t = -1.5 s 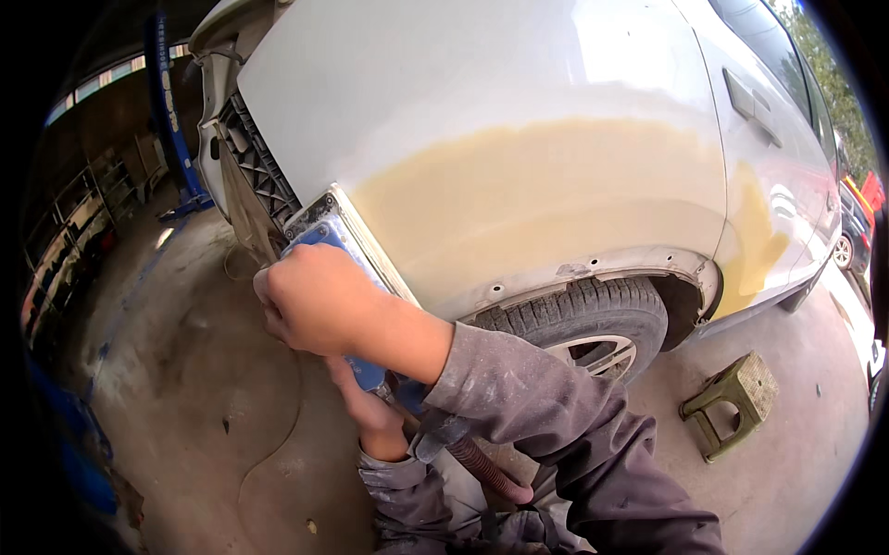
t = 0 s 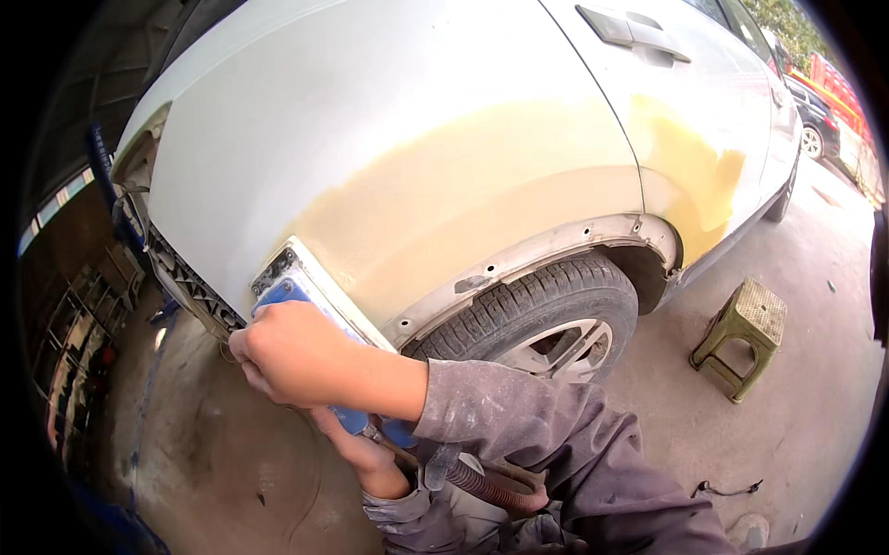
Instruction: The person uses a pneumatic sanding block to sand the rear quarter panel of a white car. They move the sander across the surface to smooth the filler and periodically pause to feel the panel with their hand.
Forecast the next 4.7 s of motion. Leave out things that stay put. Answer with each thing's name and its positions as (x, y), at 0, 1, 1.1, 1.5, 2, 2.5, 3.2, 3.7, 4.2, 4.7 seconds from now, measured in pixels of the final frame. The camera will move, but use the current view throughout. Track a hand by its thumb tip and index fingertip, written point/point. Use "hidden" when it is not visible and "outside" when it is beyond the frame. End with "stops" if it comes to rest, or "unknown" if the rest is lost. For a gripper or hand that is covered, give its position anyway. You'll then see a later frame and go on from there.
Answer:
blue pneumatic sander: (320, 330) (304, 327) (308, 323) (576, 176) (629, 161) (570, 175) (404, 253) (654, 175) (327, 306) (468, 214)
left hand: (306, 405)/(316, 362) (279, 397)/(296, 359) (275, 392)/(297, 354) (619, 219)/(611, 256) (680, 219)/(645, 248) (635, 241)/(604, 267) (378, 340)/(401, 306) (699, 227)/(658, 255) (324, 377)/(354, 339) (502, 283)/(521, 276)
right hand: (264, 355)/(268, 353) (248, 352)/(258, 349) (243, 346)/(252, 344) (555, 116)/(547, 127) (654, 118)/(643, 120) (591, 113)/(580, 123) (332, 278)/(338, 273) (681, 134)/(670, 142) (265, 322)/(270, 319) (416, 199)/(416, 196)

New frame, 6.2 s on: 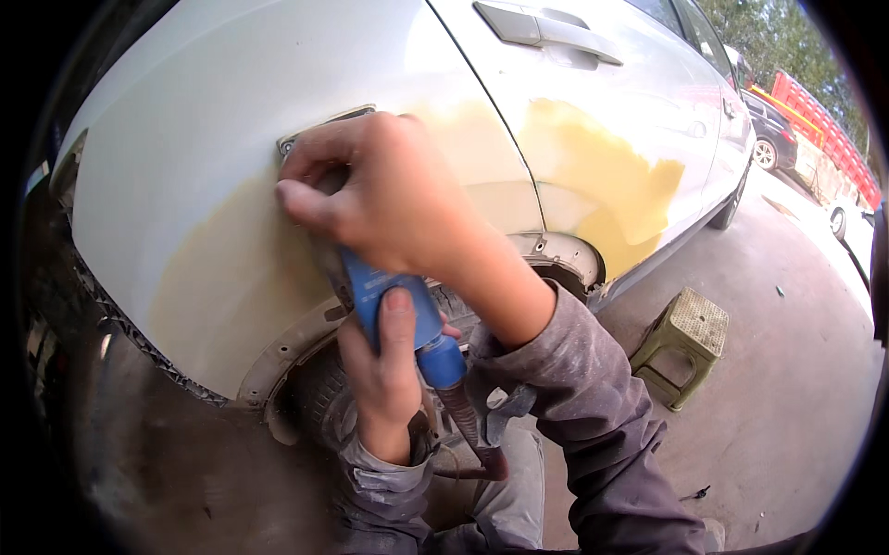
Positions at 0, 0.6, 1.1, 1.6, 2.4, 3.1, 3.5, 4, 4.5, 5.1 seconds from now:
blue pneumatic sander: (361, 222) (437, 189) (204, 371) (542, 197) (272, 330) (447, 240) (514, 229) (235, 391) (434, 239) (392, 268)
left hand: (388, 293)/(409, 294) (497, 264)/(481, 284) (202, 434)/(212, 396) (579, 258)/(542, 290) (351, 382)/(356, 364) (490, 323)/(466, 300) (551, 300)/(515, 294) (268, 426)/(286, 403) (486, 313)/(462, 296) (450, 359)/(431, 332)
right hand: (300, 199)/(302, 199) (428, 136)/(423, 145) (163, 397)/(167, 395) (559, 145)/(547, 149) (238, 386)/(249, 386) (437, 252)/(445, 251) (538, 221)/(536, 226) (206, 434)/(209, 430) (416, 260)/(429, 259) (374, 304)/(381, 301)

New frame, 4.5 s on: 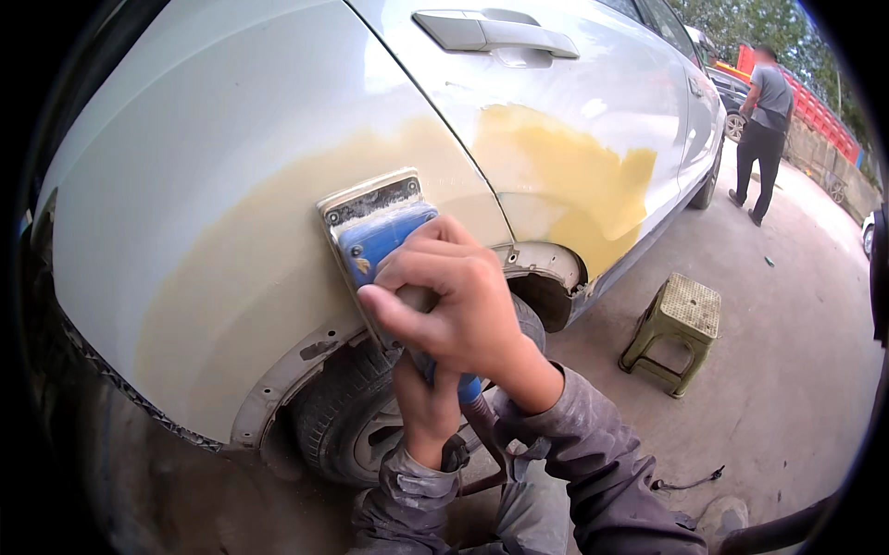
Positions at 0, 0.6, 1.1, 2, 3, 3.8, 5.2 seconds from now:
blue pneumatic sander: (396, 271) (358, 306) (231, 423) (238, 443) (258, 388) (285, 409) (377, 320)
left hand: (460, 339)/(436, 322) (429, 390)/(409, 362) (257, 483)/(268, 442) (277, 491)/(273, 459) (311, 464)/(315, 436) (322, 463)/(326, 430) (428, 399)/(407, 371)
right hand: (377, 297)/(390, 294) (341, 346)/(348, 343) (209, 476)/(213, 475) (220, 481)/(217, 479) (239, 426)/(241, 430) (267, 444)/(271, 444) (369, 352)/(378, 357)

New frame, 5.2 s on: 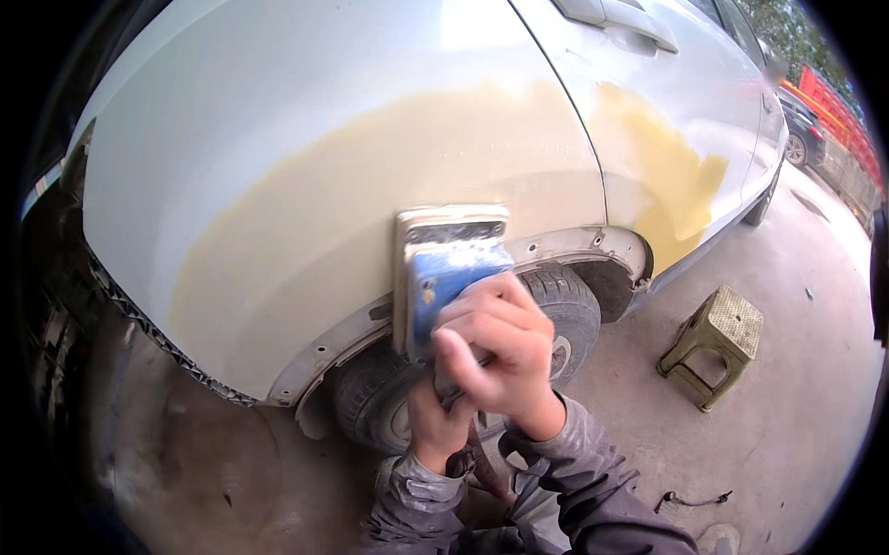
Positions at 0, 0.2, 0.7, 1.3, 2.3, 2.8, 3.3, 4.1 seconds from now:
blue pneumatic sander: (451, 291) (495, 259) (533, 240) (597, 213) (602, 229) (545, 240) (484, 255) (385, 320)
left hand: (494, 380)/(469, 348) (531, 358)/(495, 334) (568, 329)/(521, 311) (624, 296)/(570, 295) (629, 299)/(577, 299) (582, 330)/(529, 315) (530, 357)/(486, 332) (439, 407)/(423, 380)
right hand: (447, 326)/(455, 332) (495, 285)/(494, 298) (547, 251)/(546, 261) (627, 208)/(617, 222) (651, 216)/(630, 236) (580, 245)/(567, 262) (507, 265)/(502, 281) (380, 344)/(390, 354)

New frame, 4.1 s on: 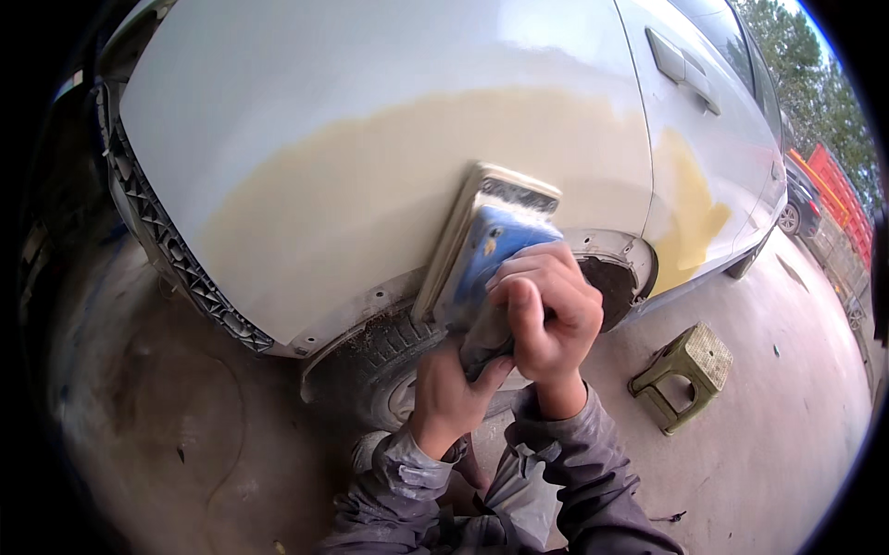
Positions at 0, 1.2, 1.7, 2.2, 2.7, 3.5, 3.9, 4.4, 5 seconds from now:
blue pneumatic sander: (493, 264) (598, 220) (490, 245) (421, 289) (538, 251) (364, 305) (503, 268) (332, 331) (349, 309)
left hand: (522, 357)/(488, 336) (623, 289)/(589, 295) (540, 327)/(517, 321) (437, 384)/(414, 343) (542, 335)/(504, 316) (400, 367)/(362, 349) (519, 356)/(478, 329) (342, 408)/(325, 370) (340, 390)/(315, 343)
right hand: (514, 278)/(506, 293) (626, 176)/(616, 180) (510, 220)/(505, 225) (424, 322)/(425, 316) (575, 247)/(566, 245) (336, 356)/(335, 346) (525, 275)/(513, 273) (311, 381)/(305, 371) (327, 363)/(339, 350)

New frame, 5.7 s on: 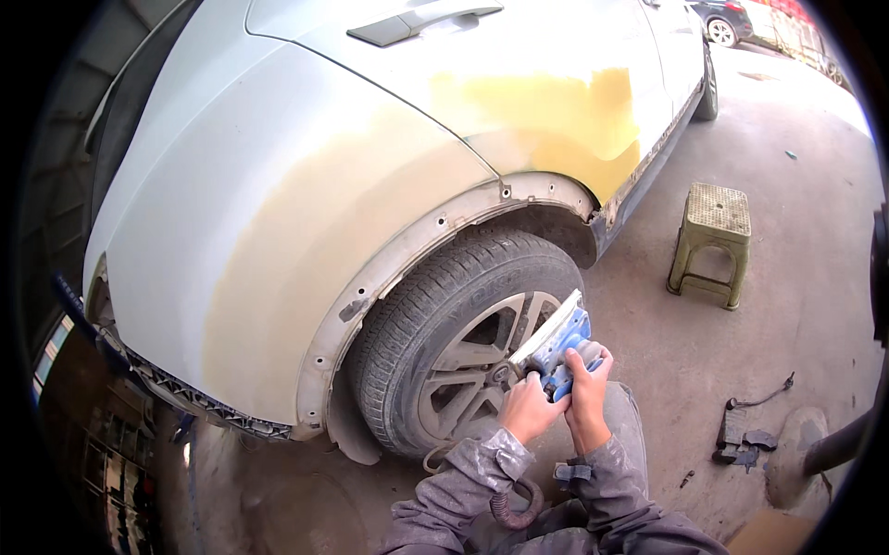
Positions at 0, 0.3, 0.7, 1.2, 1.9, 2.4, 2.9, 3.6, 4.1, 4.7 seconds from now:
blue pneumatic sander: (558, 347) (392, 409) (309, 451) (308, 455) (309, 449) (310, 390) (383, 285) (433, 229) (314, 369) (305, 416)
left hand: (569, 393)/(535, 382) (434, 463)/(401, 430) (349, 480)/(336, 464) (345, 486)/(334, 471) (347, 480)/(338, 469) (344, 445)/(328, 436) (401, 358)/(375, 337) (445, 303)/(412, 283) (340, 434)/(325, 419) (336, 475)/(326, 468)
right hand: (568, 347)/(591, 339) (405, 447)/(437, 402) (319, 487)/(334, 449) (316, 494)/(329, 455) (322, 488)/(331, 446) (313, 440)/(340, 390) (376, 323)/(421, 279) (432, 251)/(472, 230) (308, 414)/(347, 367) (305, 463)/(331, 417)

